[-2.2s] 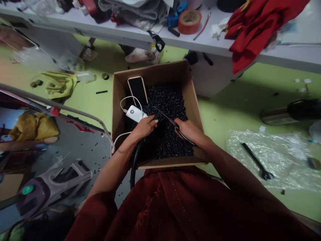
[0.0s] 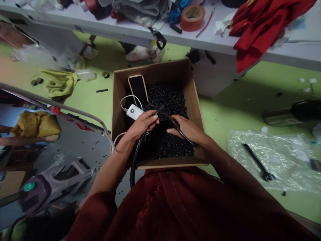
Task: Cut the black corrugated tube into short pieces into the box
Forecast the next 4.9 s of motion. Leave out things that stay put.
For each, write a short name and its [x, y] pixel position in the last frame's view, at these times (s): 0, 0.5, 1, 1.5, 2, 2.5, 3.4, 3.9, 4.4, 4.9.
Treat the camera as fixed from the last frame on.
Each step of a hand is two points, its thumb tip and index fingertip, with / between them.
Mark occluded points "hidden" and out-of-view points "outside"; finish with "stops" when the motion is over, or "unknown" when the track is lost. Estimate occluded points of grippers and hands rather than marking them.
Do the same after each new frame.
black corrugated tube: [138, 145] [139, 144] [139, 145] [139, 146] [139, 148] [138, 150] [151, 151] [157, 147] [151, 149] [157, 152]
large black-handled scissors: [176, 125] [176, 125] [176, 125] [176, 125] [175, 126] [175, 126] [179, 117] [189, 110] [183, 113] [184, 111]
left hand: [159, 116]/[161, 114] [159, 117]/[161, 112] [160, 117]/[161, 112] [161, 118]/[162, 114] [161, 119]/[162, 117] [160, 119]/[161, 117] [173, 133]/[173, 116] [174, 132]/[174, 126] [172, 132]/[172, 133] [174, 137]/[174, 134]
right hand: [168, 130]/[168, 119] [168, 132]/[167, 120] [168, 129]/[168, 120] [175, 127]/[172, 125] [175, 128]/[174, 126] [176, 128]/[174, 126] [173, 124]/[173, 118] [179, 117]/[181, 111] [178, 119]/[179, 112] [176, 116]/[178, 112]

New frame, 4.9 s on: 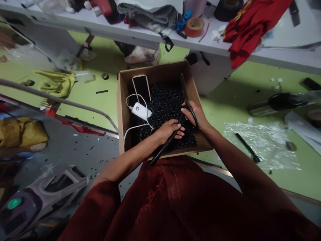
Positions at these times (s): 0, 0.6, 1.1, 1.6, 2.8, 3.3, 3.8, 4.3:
black corrugated tube: [167, 143] [166, 149] [145, 170] [121, 171] [158, 166] [146, 152] [147, 149] [147, 149]
large black-handled scissors: [188, 104] [227, 94] [208, 110] [200, 113] [189, 109] [182, 120] stops
left hand: [182, 127]/[182, 125] [144, 183]/[145, 179] [116, 210]/[116, 206] unknown
right hand: [182, 109]/[182, 105] [207, 106]/[213, 99] [198, 119]/[200, 112] [191, 121]/[193, 117] [181, 118]/[181, 113] [177, 129]/[176, 120] [174, 129]/[174, 119] [179, 127]/[177, 124]

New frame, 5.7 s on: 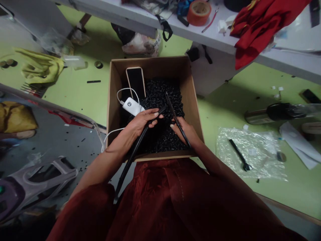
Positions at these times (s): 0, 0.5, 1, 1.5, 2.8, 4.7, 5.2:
black corrugated tube: [136, 146] [137, 145] [138, 144] [139, 147] [134, 148] [132, 150] [136, 147]
large black-handled scissors: [176, 118] [174, 122] [173, 121] [174, 123] [173, 125] [173, 122] [179, 118]
left hand: [159, 115]/[161, 110] [155, 109]/[157, 109] [155, 107]/[157, 106] [160, 111]/[162, 110] [160, 119]/[158, 125] [159, 119]/[158, 124] [159, 119]/[165, 118]
right hand: [172, 126]/[172, 121] [170, 127]/[170, 120] [168, 130]/[169, 121] [168, 131]/[169, 122] [168, 132]/[168, 123] [174, 128]/[171, 125] [174, 125]/[173, 122]

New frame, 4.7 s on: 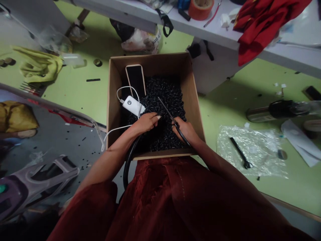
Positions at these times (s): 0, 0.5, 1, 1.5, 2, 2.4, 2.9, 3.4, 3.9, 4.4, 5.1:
black corrugated tube: [132, 149] [136, 146] [141, 145] [151, 145] [138, 140] [136, 141] [133, 145] [133, 146] [132, 148] [133, 147] [136, 139]
large black-handled scissors: [174, 120] [179, 116] [178, 103] [184, 104] [175, 108] [170, 117] [170, 117] [170, 118] [169, 120] [171, 113] [174, 111]
left hand: [160, 117]/[158, 122] [159, 118]/[165, 116] [165, 120]/[165, 122] [171, 127]/[167, 123] [152, 105]/[155, 106] [149, 103]/[153, 101] [154, 107]/[158, 105] [154, 109]/[157, 106] [154, 109]/[156, 110] [154, 112]/[158, 110] [153, 104]/[158, 106]
right hand: [174, 127]/[171, 124] [174, 123]/[174, 120] [169, 112]/[171, 105] [173, 111]/[176, 104] [168, 115]/[168, 109] [164, 122]/[164, 115] [163, 123]/[163, 116] [170, 123]/[165, 120] [170, 124]/[166, 122] [169, 120]/[167, 117] [168, 116]/[168, 110]

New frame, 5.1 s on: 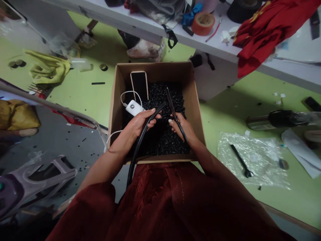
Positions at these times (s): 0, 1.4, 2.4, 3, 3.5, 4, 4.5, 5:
black corrugated tube: [138, 143] [133, 150] [131, 151] [131, 151] [135, 145] stops
large black-handled scissors: [176, 116] [171, 122] [171, 124] [171, 124] [179, 116] [178, 119] [175, 119] [175, 119]
left hand: [156, 109]/[160, 111] [156, 113]/[158, 107] [156, 115]/[158, 113] [155, 116]/[158, 114] [152, 107]/[152, 106] [148, 105]/[148, 104] [151, 107]/[152, 105] [152, 107]/[153, 106]
right hand: [170, 121]/[170, 115] [165, 127]/[166, 121] [169, 128]/[168, 127] [170, 127]/[168, 127] [174, 115]/[174, 120] [177, 112]/[173, 120] [174, 114]/[169, 121] [174, 112]/[170, 120]

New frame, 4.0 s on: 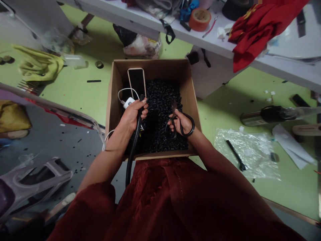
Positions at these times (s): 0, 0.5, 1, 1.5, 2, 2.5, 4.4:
large black-handled scissors: [176, 115] [173, 116] [173, 116] [168, 117] [165, 121] [168, 119] [168, 115]
left hand: [147, 101]/[147, 100] [150, 103]/[150, 101] [151, 103]/[152, 102] [149, 105]/[146, 101] [148, 100]/[145, 100] [145, 101]/[143, 98] [156, 109]/[158, 104]
right hand: [175, 109]/[171, 117] [172, 110]/[168, 117] [172, 109]/[168, 116] [164, 118]/[163, 122] [164, 124]/[163, 129] [168, 122]/[163, 127] [166, 118]/[164, 119]

